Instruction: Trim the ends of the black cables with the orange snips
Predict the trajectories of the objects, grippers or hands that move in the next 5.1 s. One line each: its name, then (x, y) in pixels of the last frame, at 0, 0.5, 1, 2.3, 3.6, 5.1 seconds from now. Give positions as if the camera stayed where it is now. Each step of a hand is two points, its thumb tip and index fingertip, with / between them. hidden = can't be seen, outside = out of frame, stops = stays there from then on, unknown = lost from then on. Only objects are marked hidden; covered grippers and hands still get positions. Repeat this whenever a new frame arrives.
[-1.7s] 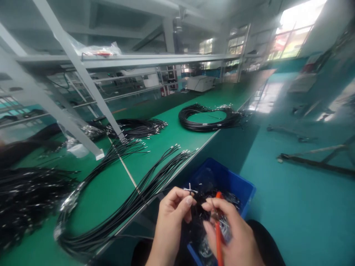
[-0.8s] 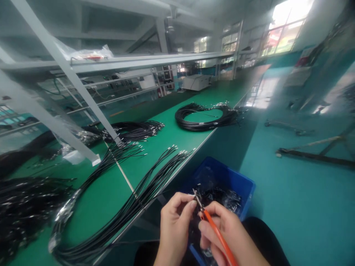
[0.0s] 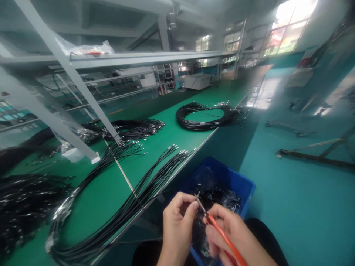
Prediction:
orange-handled snips: (217, 228) (224, 210) (230, 232) (244, 212) (241, 209) (225, 211)
black cable: (197, 203) (206, 208) (197, 202) hidden hidden hidden
black cable: hidden hidden hidden (152, 207) (216, 210) (203, 205)
left hand: (197, 202)/(198, 205) (205, 210)/(209, 216) (197, 203)/(194, 208) (156, 212)/(158, 209) (216, 215)/(218, 216) (196, 206)/(203, 204)
right hand: (201, 228)/(207, 228) (205, 198)/(215, 190) (218, 234)/(213, 227) (235, 206)/(230, 202) (224, 195)/(230, 186) (210, 200)/(213, 198)

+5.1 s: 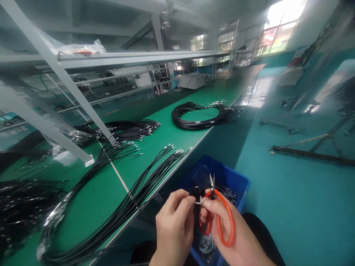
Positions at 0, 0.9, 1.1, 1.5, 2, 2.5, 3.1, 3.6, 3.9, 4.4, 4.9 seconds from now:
orange-handled snips: (219, 208) (214, 211) (210, 210) (212, 229) (211, 225) (214, 227) (213, 223) (222, 209) (218, 210) (220, 227) (220, 236)
black cable: (197, 203) (200, 205) (201, 207) (188, 196) (194, 199) (192, 198) (195, 200) (202, 205) (200, 205) (193, 203) (194, 204)
left hand: (190, 205)/(198, 202) (203, 208)/(200, 215) (204, 209)/(202, 217) (188, 199)/(188, 201) (197, 203)/(196, 205) (193, 200)/(192, 201) (195, 200)/(196, 202) (200, 206)/(202, 213) (198, 207)/(200, 214) (194, 205)/(190, 211) (193, 205)/(190, 211)
right hand: (204, 198)/(207, 196) (205, 202)/(211, 190) (207, 205)/(207, 194) (198, 230)/(202, 222) (193, 221)/(198, 219) (199, 229)/(200, 226) (197, 227)/(202, 224) (206, 199)/(212, 191) (200, 206)/(209, 191) (210, 234)/(205, 228) (205, 243)/(207, 230)

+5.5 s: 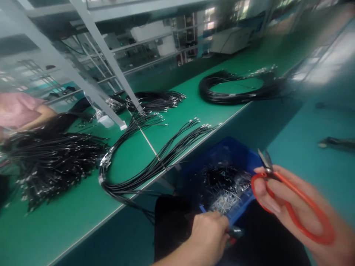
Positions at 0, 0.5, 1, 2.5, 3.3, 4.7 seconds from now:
orange-handled snips: (286, 192) (282, 194) (316, 181) (271, 188) (258, 182) (251, 175)
black cable: hidden (180, 164) (235, 165) (236, 182) (233, 177) (228, 173)
left hand: (228, 239)/(226, 233) (206, 173)/(208, 170) (232, 169)/(237, 166) (243, 185)/(236, 190) (236, 180)/(233, 180) (231, 176)/(227, 184)
right hand: (264, 180)/(260, 174) (265, 182)/(265, 174) (291, 168)/(299, 163) (252, 172)/(261, 163) (241, 170)/(246, 165) (234, 163)/(240, 156)

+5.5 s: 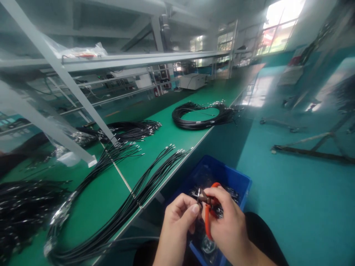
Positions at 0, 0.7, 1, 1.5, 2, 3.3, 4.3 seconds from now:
orange-handled snips: (210, 205) (211, 220) (213, 220) (216, 221) (214, 219) (221, 204) (220, 219)
black cable: (199, 202) (195, 196) (196, 196) (195, 196) (197, 195) (202, 199) (193, 198)
left hand: (198, 203)/(197, 212) (196, 200)/(195, 203) (196, 198)/(196, 202) (197, 198)/(197, 200) (197, 197)/(198, 200) (203, 202)/(201, 209) (194, 200)/(193, 205)
right hand: (206, 202)/(205, 194) (194, 218)/(197, 217) (194, 218)/(199, 218) (202, 221)/(201, 221) (199, 223)/(205, 221) (207, 193)/(213, 185) (215, 213)/(207, 219)

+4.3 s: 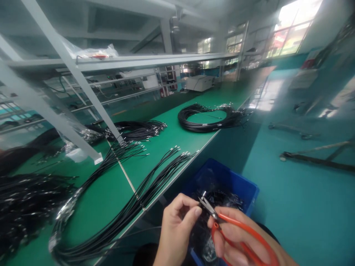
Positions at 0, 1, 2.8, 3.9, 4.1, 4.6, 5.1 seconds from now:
orange-handled snips: (230, 231) (230, 228) (248, 210) (259, 208) (259, 211) (247, 208) (234, 214)
black cable: (200, 204) (190, 209) hidden hidden hidden hidden hidden
black cable: hidden hidden (152, 200) (230, 203) (231, 210) (225, 210) (218, 206)
left hand: (200, 207)/(199, 212) (193, 205)/(194, 216) (151, 199)/(153, 199) (226, 205)/(232, 208) (228, 215)/(229, 223) (225, 214)/(224, 221) (218, 201)/(216, 212)
right hand: (225, 224)/(214, 229) (216, 230)/(211, 223) (237, 200)/(233, 192) (239, 197)/(243, 186) (239, 198)/(244, 187) (232, 198)/(234, 189) (217, 203)/(223, 195)

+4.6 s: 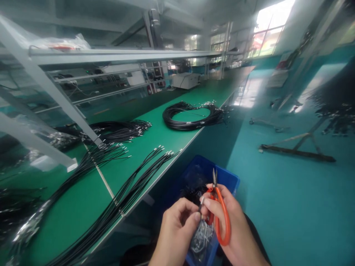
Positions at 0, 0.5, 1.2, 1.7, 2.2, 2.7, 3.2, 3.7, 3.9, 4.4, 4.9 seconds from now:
orange-handled snips: (219, 205) (206, 212) (206, 213) (205, 210) (203, 209) (206, 208) (204, 201) (204, 208) (208, 205) (193, 212) (195, 227)
black cable: (200, 209) (192, 206) (187, 207) (185, 207) (184, 210) (185, 207) (187, 209) (186, 207) (185, 206) (184, 209) (174, 199)
left hand: (200, 213)/(199, 219) (192, 202)/(191, 213) (187, 204)/(186, 210) (179, 209)/(188, 206) (186, 213)/(186, 218) (185, 210)/(183, 217) (189, 213)/(186, 220) (187, 210)/(184, 218) (186, 210)/(183, 218) (185, 210)/(183, 215) (177, 201)/(175, 202)
right hand: (206, 197)/(208, 187) (191, 204)/(198, 194) (192, 205)/(195, 197) (192, 202)/(194, 194) (191, 199)/(193, 192) (189, 199)/(200, 188) (189, 195)/(194, 184) (190, 200)/(198, 189) (193, 198)/(200, 187) (192, 208)/(188, 200) (178, 233)/(183, 227)

